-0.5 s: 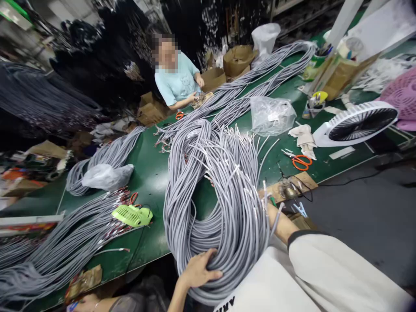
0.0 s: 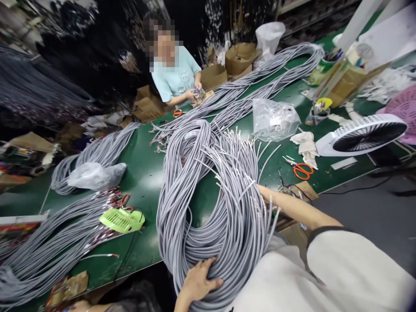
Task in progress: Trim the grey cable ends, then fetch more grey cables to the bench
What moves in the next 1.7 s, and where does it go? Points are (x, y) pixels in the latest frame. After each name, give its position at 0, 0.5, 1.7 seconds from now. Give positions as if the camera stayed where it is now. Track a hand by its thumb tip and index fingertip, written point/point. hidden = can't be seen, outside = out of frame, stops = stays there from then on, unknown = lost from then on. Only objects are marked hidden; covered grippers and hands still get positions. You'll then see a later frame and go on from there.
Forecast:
coiled bundle of grey cables: (213, 218) (210, 217) (212, 196)
left hand: (222, 282)/(215, 259) (222, 283)/(218, 256) (253, 192)/(254, 192)

